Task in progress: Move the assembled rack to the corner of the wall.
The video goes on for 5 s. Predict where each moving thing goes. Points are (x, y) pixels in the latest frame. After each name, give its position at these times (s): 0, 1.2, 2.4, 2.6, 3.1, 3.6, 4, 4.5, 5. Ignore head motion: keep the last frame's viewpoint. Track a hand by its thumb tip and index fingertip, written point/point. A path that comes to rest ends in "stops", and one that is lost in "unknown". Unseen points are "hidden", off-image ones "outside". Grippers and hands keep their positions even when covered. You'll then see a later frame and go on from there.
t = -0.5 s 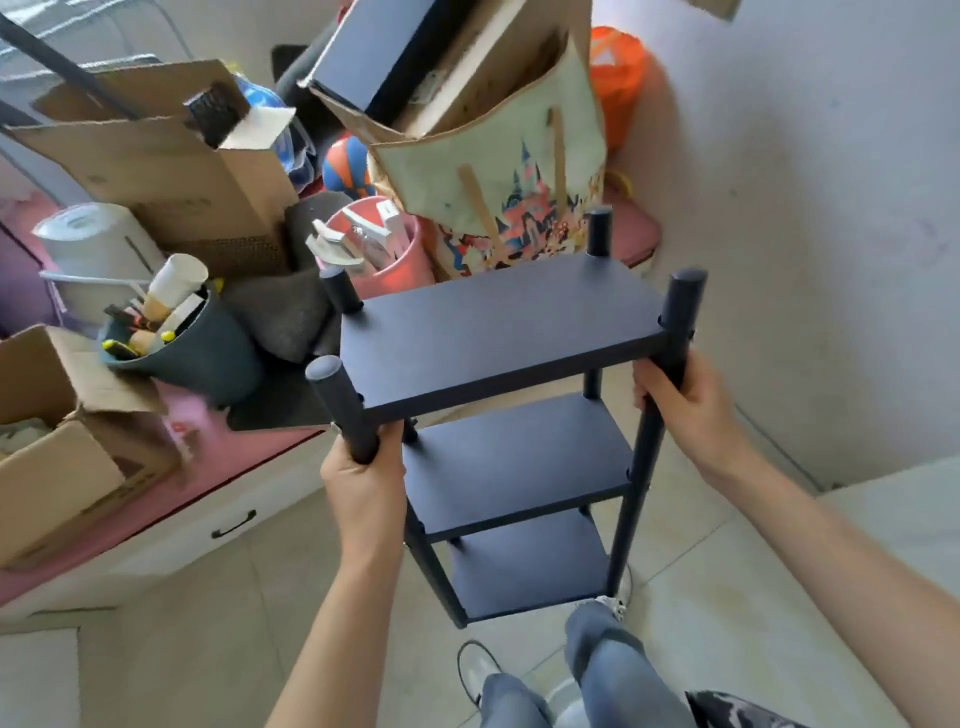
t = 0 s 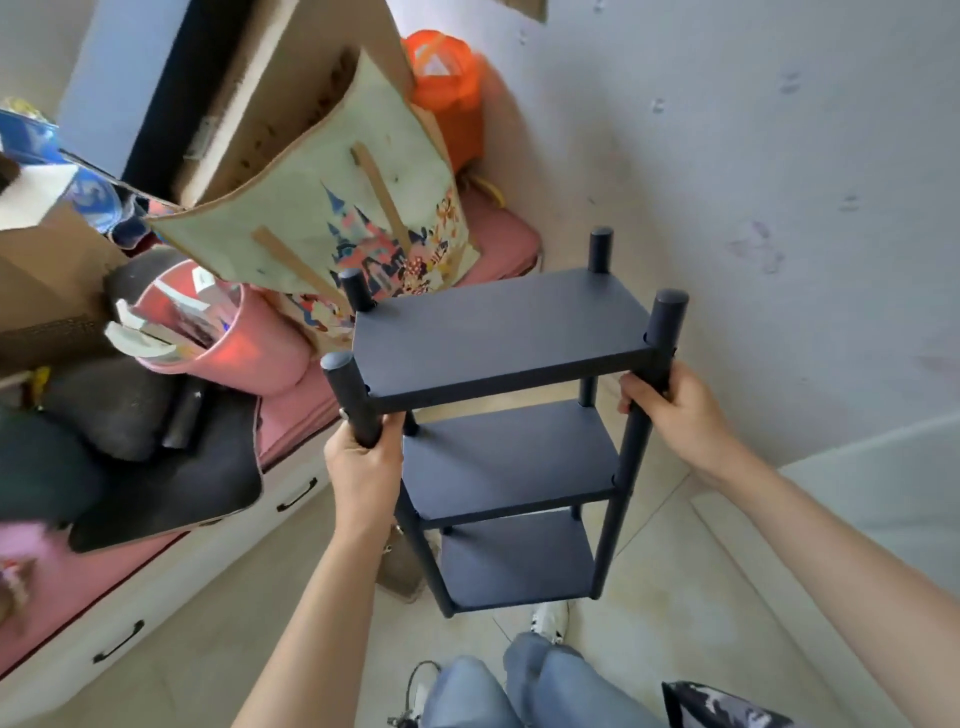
black three-tier rack: (507, 435) (573, 286) (569, 318) (568, 320) (568, 317) (571, 310) (595, 293) (605, 283) (596, 287)
left hand: (395, 410)/(388, 439) (508, 303)/(509, 298) (506, 332)/(516, 318) (510, 334)/(506, 320) (521, 337)/(501, 324) (525, 311)/(498, 314) (549, 282)/(522, 284) (557, 270)/(538, 267) (550, 275)/(525, 272)
right hand: (625, 378)/(629, 388) (627, 319)/(633, 325) (606, 364)/(611, 361) (606, 369)/(609, 353) (619, 321)/(627, 306) (633, 299)/(632, 296) (658, 295)/(653, 294) (661, 306)/(657, 302) (647, 308)/(647, 302)

